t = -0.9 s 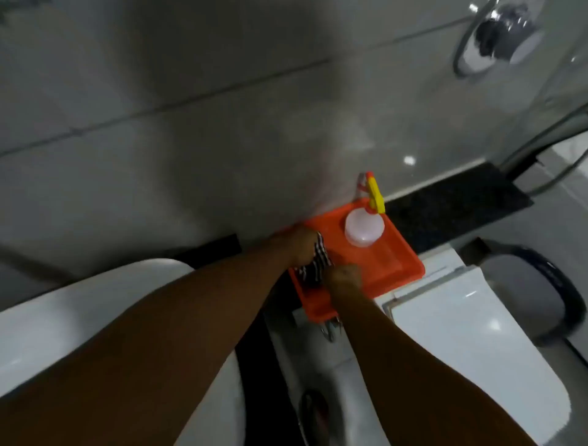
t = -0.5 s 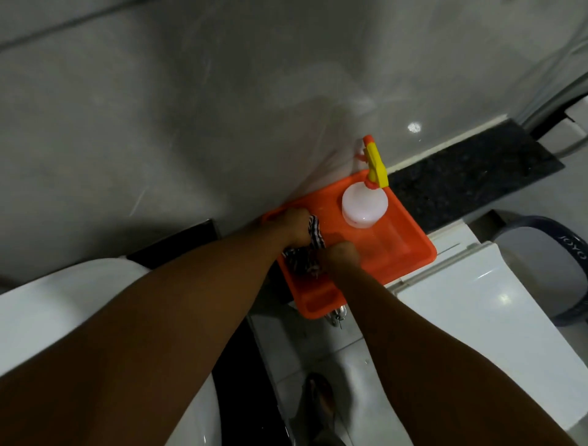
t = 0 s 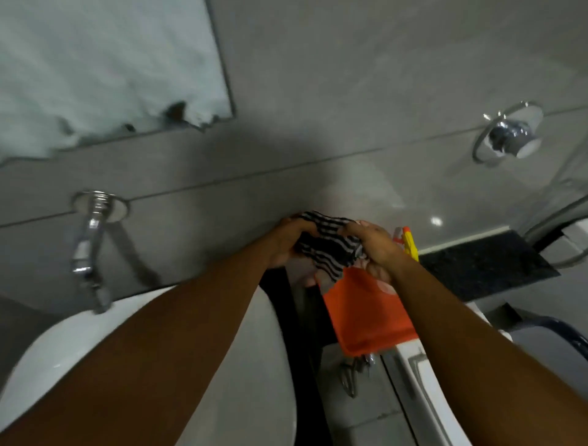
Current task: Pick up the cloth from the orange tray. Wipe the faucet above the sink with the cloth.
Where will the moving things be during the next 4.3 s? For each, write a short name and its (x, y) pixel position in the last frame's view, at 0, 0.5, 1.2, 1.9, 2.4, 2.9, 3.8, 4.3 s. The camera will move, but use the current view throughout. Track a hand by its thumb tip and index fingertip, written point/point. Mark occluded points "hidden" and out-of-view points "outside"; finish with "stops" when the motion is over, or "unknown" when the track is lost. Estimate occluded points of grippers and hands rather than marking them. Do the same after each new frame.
black and white checked cloth: (327, 243) (113, 214) (96, 222) (113, 247) (69, 336) (92, 253) (116, 231) (120, 326)
left hand: (317, 236)/(323, 233) (78, 210)/(74, 207) (93, 214)/(116, 225) (107, 255)/(77, 239) (73, 334)/(119, 313) (87, 258)/(97, 269) (109, 246)/(83, 225) (115, 321)/(127, 344)
right hand: (339, 233)/(335, 233) (127, 209)/(148, 198) (163, 194)/(145, 159) (173, 203)/(149, 158) (169, 204)/(148, 160) (170, 203)/(151, 159) (177, 206)/(147, 160) (37, 273)/(94, 274)

